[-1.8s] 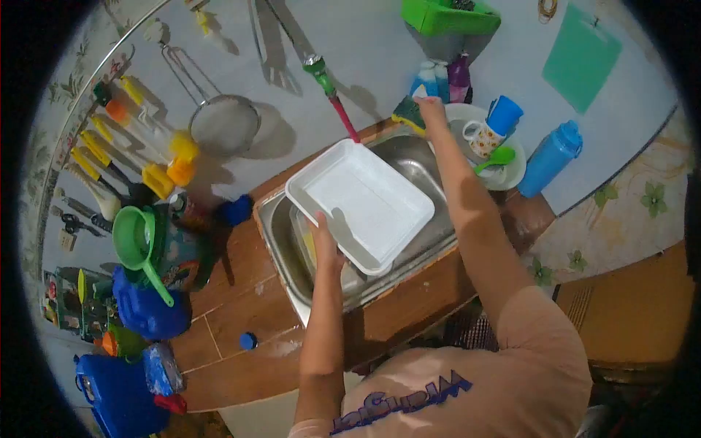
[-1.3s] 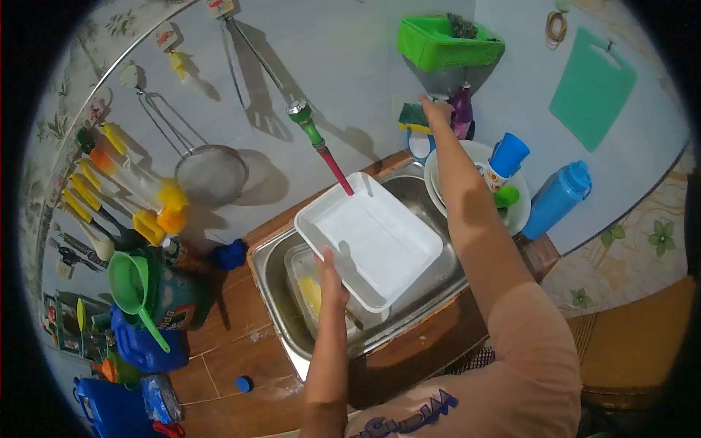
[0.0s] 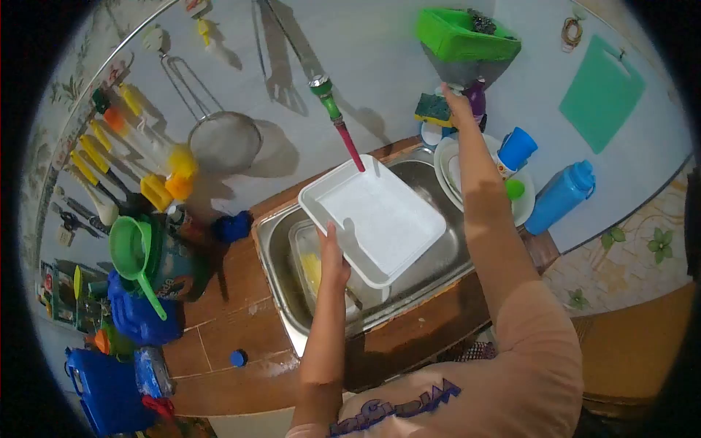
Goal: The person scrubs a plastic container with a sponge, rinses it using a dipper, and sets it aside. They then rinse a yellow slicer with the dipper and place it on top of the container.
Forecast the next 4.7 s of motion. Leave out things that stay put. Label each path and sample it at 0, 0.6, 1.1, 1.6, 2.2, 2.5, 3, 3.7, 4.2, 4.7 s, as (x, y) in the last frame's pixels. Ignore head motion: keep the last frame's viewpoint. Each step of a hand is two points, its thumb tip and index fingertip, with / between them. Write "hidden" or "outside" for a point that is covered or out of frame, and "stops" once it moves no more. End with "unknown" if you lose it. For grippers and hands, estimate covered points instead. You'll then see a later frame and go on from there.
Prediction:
white rectangular plastic container: (372, 220) (356, 263) (313, 241) (304, 245) (308, 235) (308, 256) (282, 246) (289, 244) (305, 255) (327, 273)
yellow and green sponge: (433, 109) (325, 216) (281, 246) (291, 267) (303, 292) (352, 251) (316, 298) (329, 302) (331, 286) (317, 217)
left hand: (329, 223)/(328, 216) (314, 259)/(311, 247) (277, 257)/(277, 244) (269, 252)/(261, 236) (266, 266)/(260, 257) (263, 269)/(255, 252) (256, 279)/(262, 268) (258, 278)/(265, 270) (268, 281)/(266, 268) (296, 289)/(280, 273)
right hand: (441, 84)/(447, 95) (332, 226)/(328, 214) (292, 269)/(286, 256) (281, 280)/(282, 271) (320, 305)/(309, 293) (356, 261)/(350, 259) (331, 304)/(319, 299) (337, 315)/(334, 305) (333, 264)/(335, 264) (318, 226)/(319, 212)

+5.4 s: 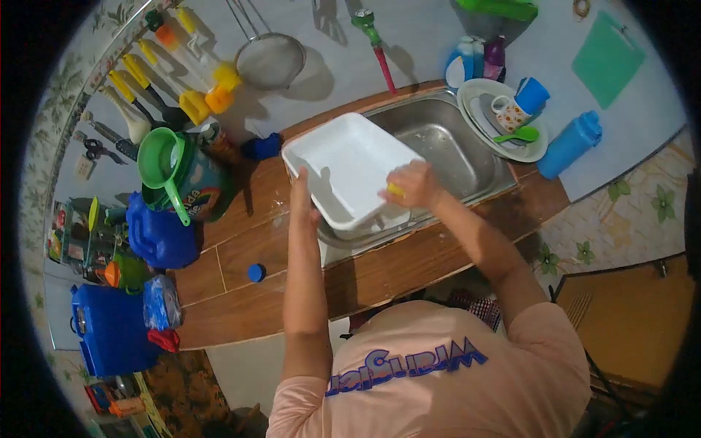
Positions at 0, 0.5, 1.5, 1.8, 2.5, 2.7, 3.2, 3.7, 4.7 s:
white rectangular plastic container: (353, 170) (366, 141) (346, 138) (354, 150) (361, 161) (368, 150) (364, 153) (359, 152) (371, 157)
yellow and green sponge: (394, 191) (356, 107) (407, 120) (373, 113) (422, 120) (407, 103) (387, 103) (390, 101) (322, 129)
left hand: (301, 167)/(308, 162) (346, 124)/(342, 137) (270, 151)/(290, 136) (286, 138)/(301, 137) (288, 152)/(304, 170) (295, 150)/(304, 146) (348, 128)/(343, 146) (315, 125)/(331, 141) (296, 134)/(321, 134)
right hand: (381, 194)/(396, 184) (360, 115)/(361, 102) (403, 89)/(384, 97) (360, 89)/(367, 95) (411, 90)/(401, 106) (395, 67)/(398, 83) (381, 77)/(385, 85) (394, 80)/(392, 82) (311, 122)/(306, 99)

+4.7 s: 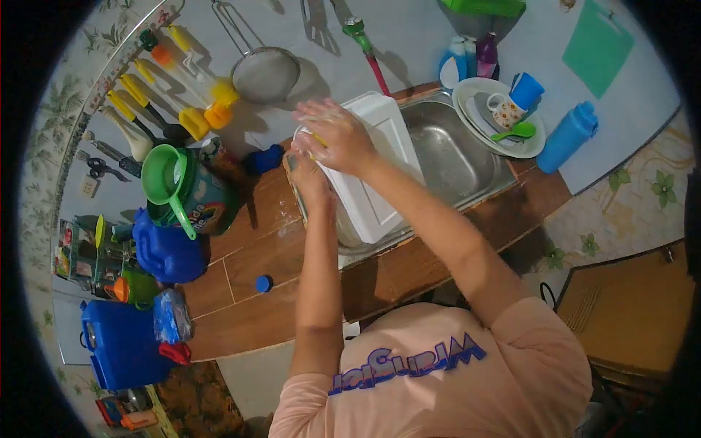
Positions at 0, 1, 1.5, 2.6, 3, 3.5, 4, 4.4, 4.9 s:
white rectangular plastic container: (369, 164) (344, 158) (351, 165) (353, 167) (351, 166) (362, 160) (335, 148) (360, 158) (359, 152)
yellow and green sponge: (319, 140) (391, 121) hidden hidden hidden hidden (398, 155) hidden hidden
left hand: (295, 146)/(320, 145) (265, 165)/(288, 159) (309, 146)/(313, 159) (311, 151)/(320, 175) (277, 166)/(295, 164) (333, 137)/(332, 150) (272, 149)/(296, 147) (289, 155)/(309, 151) (285, 155)/(309, 150)
right hand: (307, 134)/(302, 112) (385, 98)/(382, 113) (342, 120)/(340, 117) (345, 106)/(351, 110) (410, 85)/(393, 99) (335, 111)/(336, 103) (393, 122)/(383, 132) (315, 160)/(314, 138) (321, 186)/(317, 159)

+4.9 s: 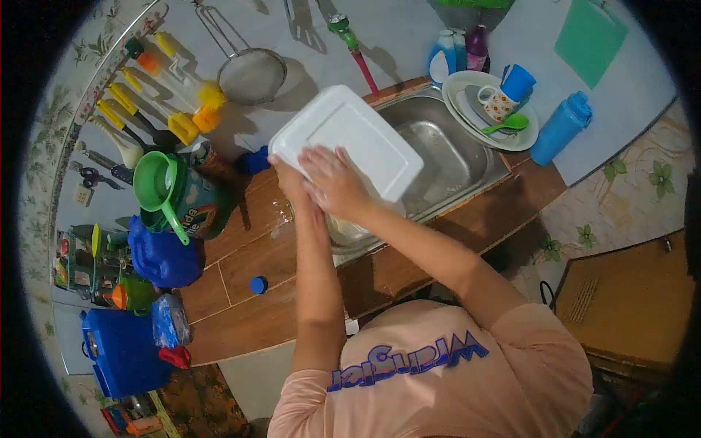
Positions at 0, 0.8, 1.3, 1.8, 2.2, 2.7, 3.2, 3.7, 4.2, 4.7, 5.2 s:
white rectangular plastic container: (347, 150) (330, 146) (342, 145) (362, 156) (328, 149) (346, 155) (338, 131) (352, 169) (366, 180) (373, 179) (373, 179)
yellow and green sponge: hidden (410, 142) (396, 118) (314, 118) (358, 169) (421, 155) (430, 156) (437, 157) (419, 163) (384, 161) (367, 162)
left hand: (272, 157)/(297, 150) (274, 170)/(283, 156) (266, 168)/(286, 156) (305, 138)/(324, 154) (261, 163)/(276, 150) (276, 177)/(293, 166) (252, 151)/(276, 141) (392, 182)/(377, 181) (375, 196)/(365, 186) (182, 217)/(173, 229) (155, 211)/(149, 216)
right hand: (309, 187)/(304, 160) (407, 95)/(393, 104) (372, 80)/(374, 96) (305, 100)/(313, 96) (325, 199)/(315, 185) (434, 141)/(426, 130) (408, 113)/(405, 124) (429, 129)/(440, 134) (405, 154)/(419, 142) (367, 155)/(379, 143) (350, 152)/(361, 144)

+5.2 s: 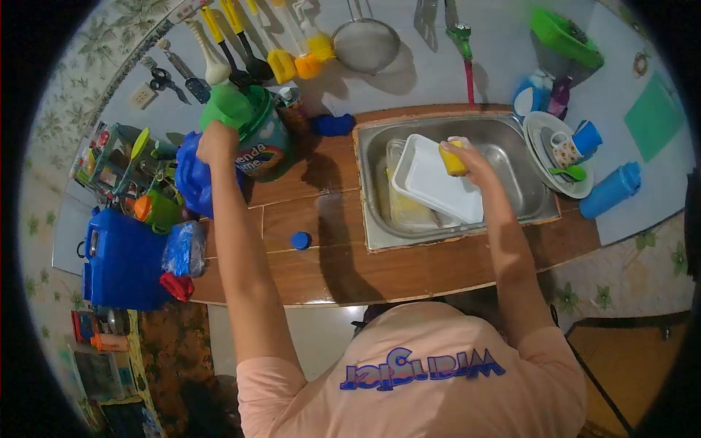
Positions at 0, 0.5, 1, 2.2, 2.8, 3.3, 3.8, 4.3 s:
yellow and green sponge: (452, 159) (444, 157) (446, 153) (457, 161) (484, 129) (508, 100) hidden hidden
green plastic dipper: (228, 107) (221, 114) (251, 97) (431, 135) (417, 137) (405, 146) (420, 138) (423, 125)
left hand: (231, 128)/(221, 131) (212, 124)/(212, 131) (220, 140)/(222, 147) (408, 159)/(398, 157) (389, 164)/(387, 172) (372, 182)/(370, 187) (383, 183)/(382, 181) (395, 155)/(391, 155)
right hand: (444, 144)/(450, 142) (439, 143)/(437, 147) (437, 143)/(437, 141) (451, 149)/(448, 150) (460, 142)/(464, 149) (498, 106)/(513, 90) (563, 12)/(578, 9) (434, 147)/(432, 148)

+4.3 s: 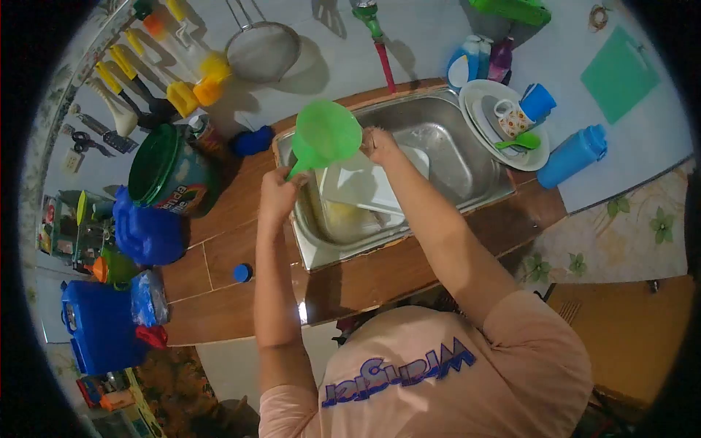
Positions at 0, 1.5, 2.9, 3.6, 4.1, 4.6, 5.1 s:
white rectangular plastic container: (375, 180) (390, 132) (358, 123) (344, 166) (382, 164) (373, 161) (387, 168)
green plastic dipper: (326, 135) (303, 86) (246, 90) (131, 167) (130, 153) (276, 143) (350, 131)
left hand: (303, 175)/(301, 174) (272, 118)/(267, 122) (221, 140)/(219, 146) (139, 179)/(132, 179) (112, 178)/(117, 181) (224, 183)/(221, 191) (320, 143)/(317, 144)
right hand: (360, 142)/(360, 143) (391, 96)/(399, 80) (334, 103)/(350, 68) (365, 157)/(374, 128) (417, 135)/(423, 142) (435, 149)/(419, 136) (442, 155)/(432, 148)

